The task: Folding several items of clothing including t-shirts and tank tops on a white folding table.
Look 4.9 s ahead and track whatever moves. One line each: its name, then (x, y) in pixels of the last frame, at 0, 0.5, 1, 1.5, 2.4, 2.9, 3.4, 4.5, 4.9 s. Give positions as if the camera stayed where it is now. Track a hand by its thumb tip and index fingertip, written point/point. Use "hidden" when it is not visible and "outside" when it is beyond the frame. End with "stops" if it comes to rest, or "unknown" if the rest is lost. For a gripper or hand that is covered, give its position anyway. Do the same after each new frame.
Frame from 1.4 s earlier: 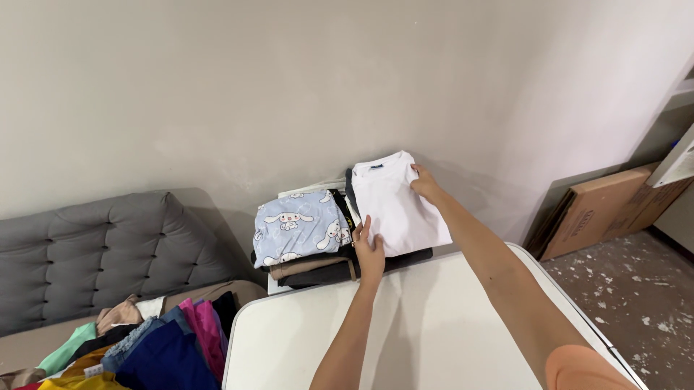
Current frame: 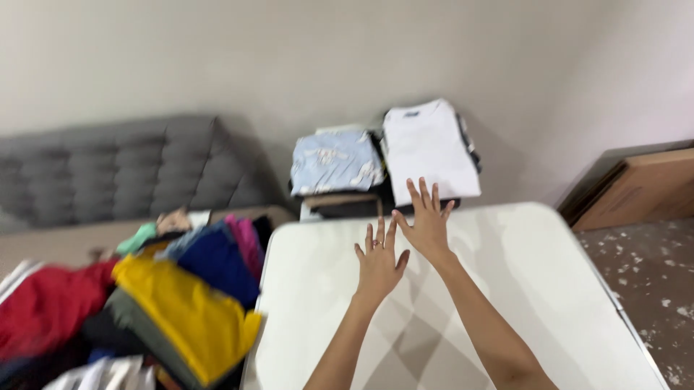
white knit top with black stripes: hidden outside outside outside outside (321, 360) outside (423, 308) (422, 249)
left hand: (407, 254)/(391, 220) (281, 376)/(251, 345) outside outside outside (248, 372)/(245, 366) outside (324, 283)/(341, 258) (319, 254)/(315, 240)
right hand: (392, 213)/(408, 180) (265, 353)/(259, 310) outside outside/(67, 371) outside/(207, 376) (394, 346)/(402, 330) outside/(345, 361) (569, 291)/(568, 271) outside/(367, 361)

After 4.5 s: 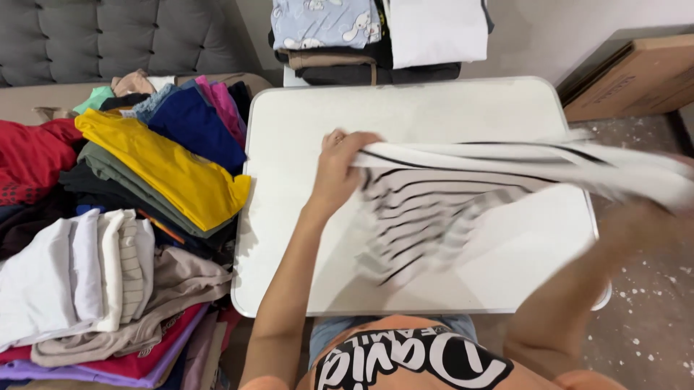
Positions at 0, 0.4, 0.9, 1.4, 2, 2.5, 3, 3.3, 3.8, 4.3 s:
white knit top with black stripes: (455, 195) (455, 137) (393, 168) (432, 199) (421, 231) (385, 179) (388, 210) (390, 218) (383, 217) (381, 228)
left hand: (346, 167)/(371, 138) (331, 143)/(328, 126) (330, 235)/(307, 226) (303, 238)/(312, 244) (314, 244)/(326, 236) (247, 220)/(250, 199) (294, 298)/(302, 279) (276, 254)/(274, 246) (289, 164)/(281, 163) (265, 159)/(250, 151)
right hand: (616, 180)/(627, 157) (412, 277)/(393, 243) (468, 186)/(478, 172) (557, 223)/(556, 198) (557, 224)/(573, 202) (555, 203)/(584, 192) (506, 275)/(488, 260) (496, 227)/(494, 219) (452, 162)/(469, 167) (498, 149)/(503, 143)

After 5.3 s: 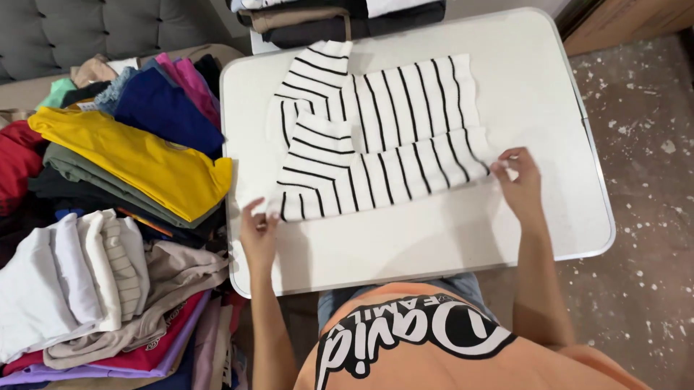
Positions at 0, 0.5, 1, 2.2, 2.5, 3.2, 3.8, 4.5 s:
white knit top with black stripes: (374, 135) (378, 158) (378, 182) (382, 179) (382, 179) (388, 172) (385, 196) (385, 203)
left hand: (274, 216)/(260, 201) (274, 246)/(265, 236) (274, 253)/(274, 236) (361, 233)/(347, 206) (300, 171)/(283, 153) (297, 141)/(290, 130) (305, 242)/(315, 226) (306, 203)/(292, 199)
right hand: (495, 165)/(504, 160) (496, 186)/(501, 184) (490, 204)/(497, 190) (408, 226)/(409, 198) (470, 146)/(461, 136) (488, 123)/(481, 112) (498, 180)/(491, 172) (480, 180)/(474, 171)

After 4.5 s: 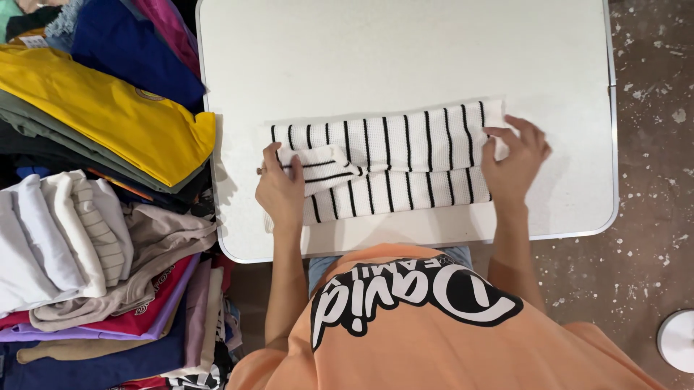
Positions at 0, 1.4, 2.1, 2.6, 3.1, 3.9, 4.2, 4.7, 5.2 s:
white knit top with black stripes: (385, 163) (383, 167) (375, 169) (342, 168) (337, 168) (340, 173) (349, 157) (401, 164) (404, 162)
left hand: (297, 157)/(282, 152) (427, 154)/(401, 114) (400, 164)/(385, 131) (331, 168)/(314, 150) (329, 161)/(303, 131) (344, 177)/(315, 150) (322, 167)/(345, 152) (344, 173)/(333, 153) (369, 165)/(351, 152)
right hand: (491, 144)/(486, 133) (479, 151)/(505, 150) (432, 165)/(438, 143) (346, 182)/(340, 159) (365, 158)/(349, 138) (384, 168)/(408, 129) (380, 204)/(376, 176) (388, 240)/(373, 216) (432, 168)/(441, 164)

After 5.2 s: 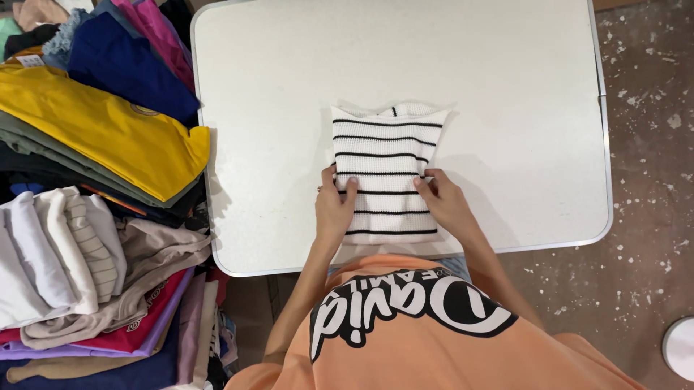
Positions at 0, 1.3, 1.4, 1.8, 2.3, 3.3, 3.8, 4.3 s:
white knit top with black stripes: (387, 175) (424, 93) (431, 61) outside outside outside outside hidden
left hand: (355, 179)/(337, 166) (370, 94)/(348, 50) (367, 65)/(348, 20) outside outside outside (299, 141)/(267, 105) (130, 329)/(70, 335)
right hand: (417, 180)/(427, 175) (435, 105)/(488, 35) (440, 78)/outside outside outside outside (341, 78)/(336, 36) (121, 260)/(73, 248)

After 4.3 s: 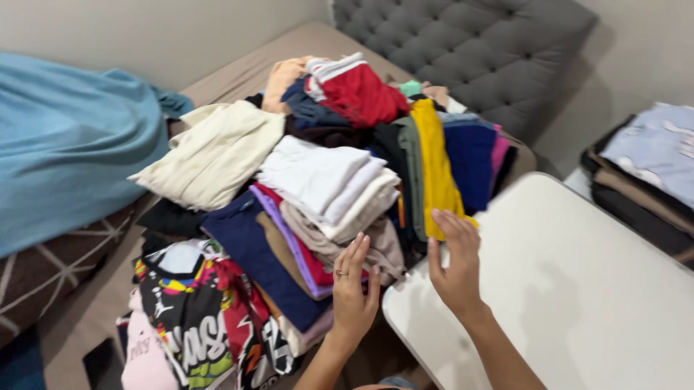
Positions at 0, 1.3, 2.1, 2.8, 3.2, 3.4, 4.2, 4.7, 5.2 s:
white tank top: (309, 173) (406, 229) (556, 336) (577, 340) (579, 342) (565, 347) (660, 312) (586, 330) (571, 334)
left hand: (377, 269)/(367, 240) (337, 239)/(346, 226) (473, 290)/(476, 262) (534, 272)/(530, 264) (531, 281)/(524, 278) (491, 238)/(484, 237) (464, 175)/(452, 172) (420, 243)/(432, 239) (521, 318)/(535, 311)
right hand: (433, 240)/(435, 214) (475, 257)/(473, 276) outside (656, 379)/(664, 379) (632, 389)/outside outside outside outside outside

